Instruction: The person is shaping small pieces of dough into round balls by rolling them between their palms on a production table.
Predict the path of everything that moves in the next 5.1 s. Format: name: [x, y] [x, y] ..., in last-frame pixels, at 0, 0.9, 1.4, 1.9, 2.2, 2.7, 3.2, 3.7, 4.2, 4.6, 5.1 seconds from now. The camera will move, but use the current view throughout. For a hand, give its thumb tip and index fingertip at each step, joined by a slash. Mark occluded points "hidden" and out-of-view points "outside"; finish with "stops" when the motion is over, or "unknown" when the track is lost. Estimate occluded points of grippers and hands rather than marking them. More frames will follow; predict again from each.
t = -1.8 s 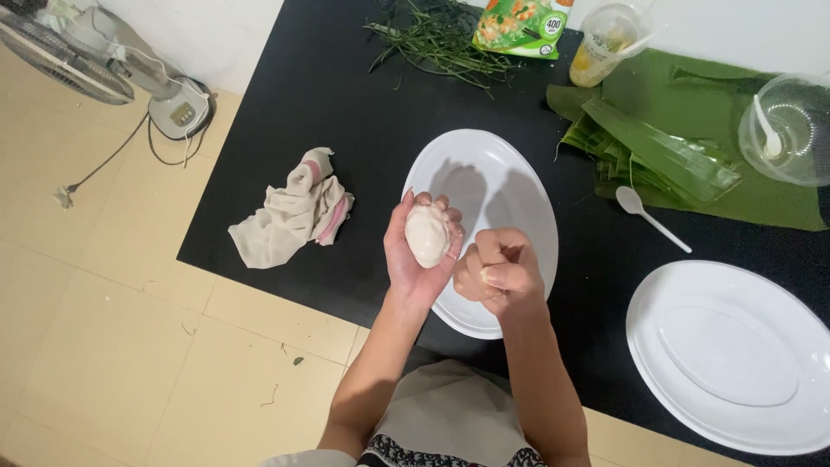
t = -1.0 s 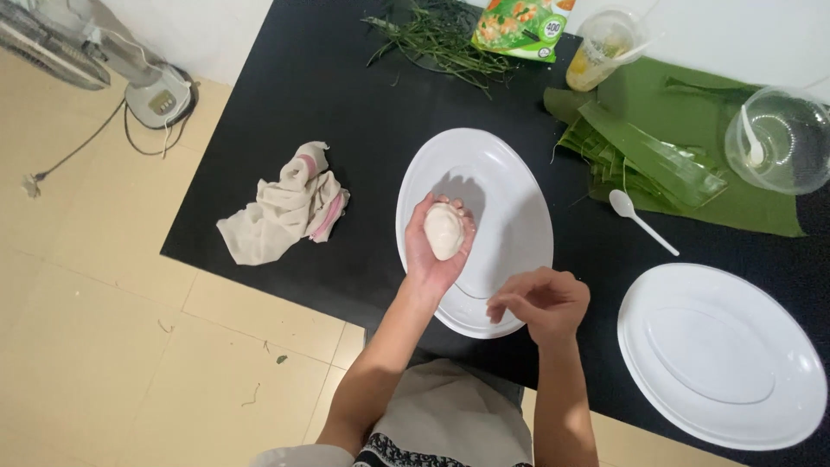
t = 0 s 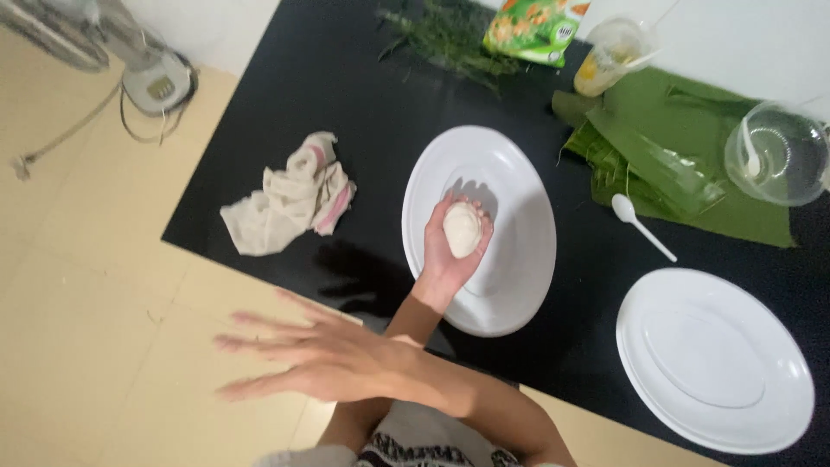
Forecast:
white dough ball: [462, 228] [461, 225] [506, 214] [500, 233] [486, 221] [511, 193] [515, 211] [482, 206] [486, 172] [501, 195] [504, 194]
left hand: [452, 189]/[460, 199] [461, 180]/[465, 204] [417, 180]/[471, 153] [429, 165]/[487, 157] [446, 156]/[497, 173] [526, 174]/[538, 190] [491, 161]/[504, 138] [488, 162]/[497, 191] [478, 146]/[489, 151] [494, 142]/[534, 169] [533, 211]/[536, 165]
right hand: [300, 354]/[231, 389] [587, 225]/[556, 183] [543, 193]/[509, 183] [542, 184]/[504, 210] [578, 233]/[571, 154] [571, 183]/[552, 154] [520, 176]/[513, 202] [565, 201]/[556, 153] [550, 216]/[565, 228] [560, 191]/[573, 205] [560, 195]/[532, 178]

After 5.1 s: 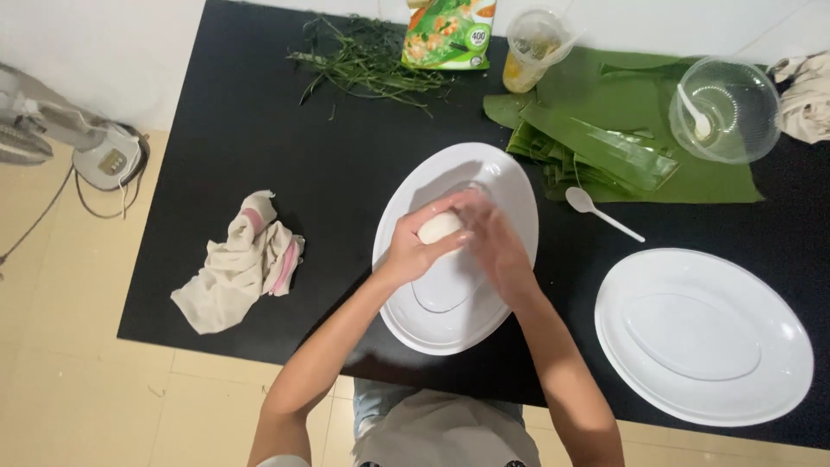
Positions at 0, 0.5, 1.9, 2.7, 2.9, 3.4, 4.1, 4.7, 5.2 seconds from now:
white dough ball: [440, 228] [467, 234] [436, 253] [449, 265] [444, 268] [435, 268] [432, 262] [521, 251] [469, 243]
left hand: [472, 239]/[465, 191] [430, 204]/[451, 187] [405, 182]/[390, 202] [408, 189]/[395, 206] [407, 189]/[394, 206] [406, 187]/[393, 205] [403, 187]/[392, 203] [405, 189]/[392, 198] [412, 200]/[391, 183]
right hand: [498, 214]/[471, 198] [457, 250]/[466, 217] [420, 202]/[442, 196] [441, 286]/[459, 245] [443, 295]/[444, 255] [417, 238]/[436, 214] [402, 279]/[426, 226] [538, 209]/[523, 214] [461, 224]/[458, 239]

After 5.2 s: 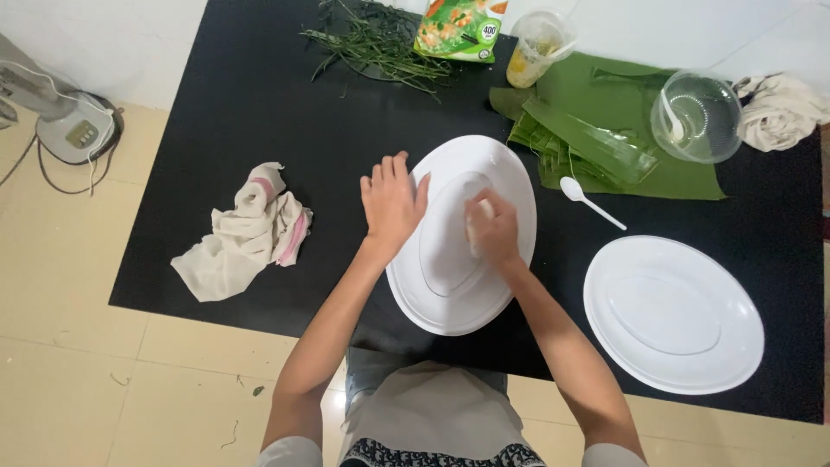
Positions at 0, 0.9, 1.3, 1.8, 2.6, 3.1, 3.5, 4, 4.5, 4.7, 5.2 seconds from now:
white dough ball: [479, 221] [478, 229] [498, 223] [484, 235] [512, 234] [488, 225] [481, 220] [472, 222] [487, 231] [518, 237] [493, 235]
left hand: [428, 176]/[409, 159] [420, 172]/[413, 176] [422, 175]/[414, 178] [419, 172]/[413, 177] [465, 171]/[475, 159] [455, 181]/[499, 176] [469, 170]/[494, 179] [455, 179]/[478, 173] [455, 182]/[477, 153] [441, 185]/[461, 143] [462, 204]/[490, 203]
right hand: [472, 202]/[468, 216] [462, 206]/[468, 219] [492, 188]/[495, 198] [462, 212]/[470, 225] [575, 193]/[533, 205] [532, 183]/[550, 136] [567, 238]/[537, 154] [487, 211]/[469, 173] [497, 199]/[483, 227] [569, 196]/[532, 236] [582, 209]/[578, 169]

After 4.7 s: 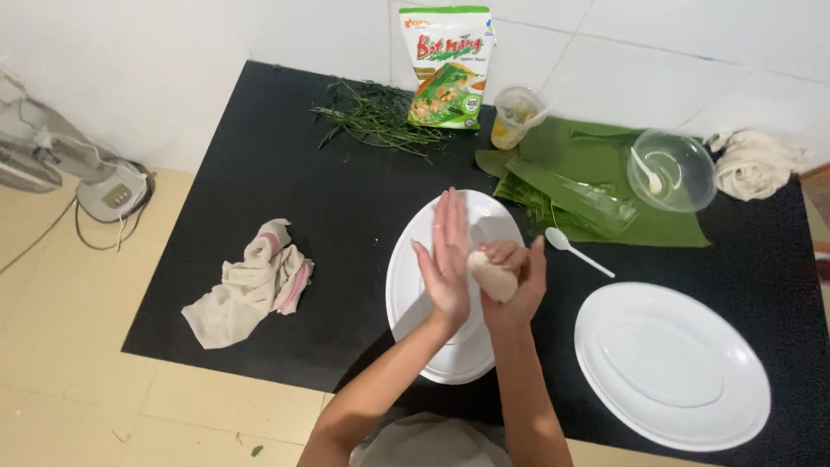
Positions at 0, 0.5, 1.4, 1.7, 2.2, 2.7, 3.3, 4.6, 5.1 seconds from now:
white dough ball: [494, 278] [472, 277] [458, 287] [482, 297] [459, 280] [456, 274] [474, 283] [460, 304] [458, 280]
left hand: [422, 232]/[441, 196] [446, 250]/[473, 248] [378, 248]/[441, 221] [396, 243]/[452, 215] [422, 247]/[476, 230] [459, 238]/[457, 257] [443, 266]/[460, 287] [390, 247]/[449, 227] [443, 239]/[477, 240]
right hand: [537, 239]/[506, 276] [543, 250]/[540, 215] [468, 285]/[470, 231] [495, 272]/[520, 235] [509, 235]/[548, 224] [521, 297]/[494, 240] [495, 255]/[465, 273] [448, 276]/[457, 306] [516, 246]/[543, 218]

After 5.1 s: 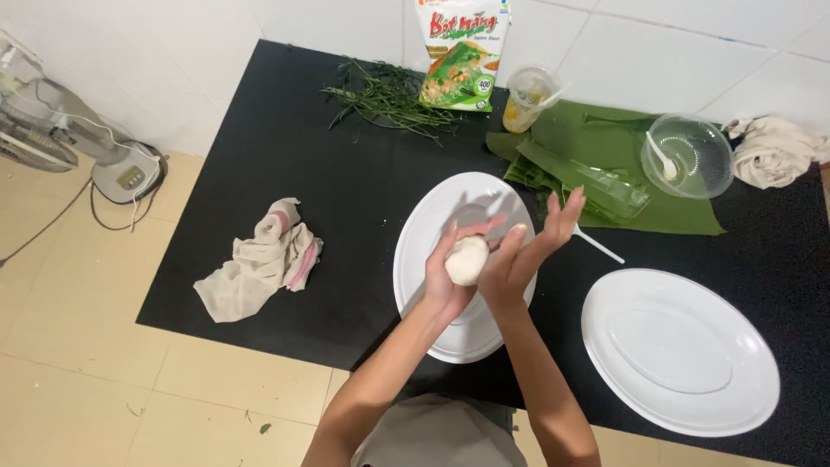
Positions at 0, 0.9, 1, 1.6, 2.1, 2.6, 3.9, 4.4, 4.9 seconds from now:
white dough ball: [467, 261] [485, 266] [481, 273] [470, 272] [483, 261] [469, 274] [453, 264] [491, 247] [463, 276]
left hand: [453, 219]/[487, 221] [402, 225]/[457, 199] [416, 209]/[460, 188] [466, 222]/[478, 262] [402, 231]/[460, 207] [467, 232]/[484, 262] [427, 213]/[450, 251] [405, 225]/[460, 211] [460, 231]/[467, 262]
right hand: [527, 226]/[556, 198] [496, 231]/[493, 267] [515, 232]/[486, 266] [554, 277]/[538, 231] [538, 237]/[484, 252] [558, 268]/[543, 226] [547, 271]/[523, 226] [549, 222]/[518, 212] [561, 281]/[542, 233]

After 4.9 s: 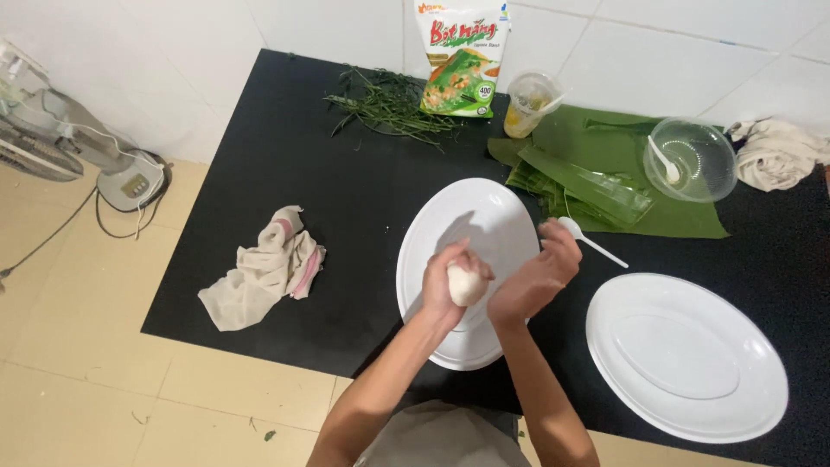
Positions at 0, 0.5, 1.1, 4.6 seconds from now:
left hand: [462, 238]/[470, 270] [413, 236]/[458, 211] [403, 274]/[448, 212] [431, 236]/[445, 209]
right hand: [564, 290]/[545, 241] [513, 324]/[498, 255] [495, 322]/[492, 255] unknown

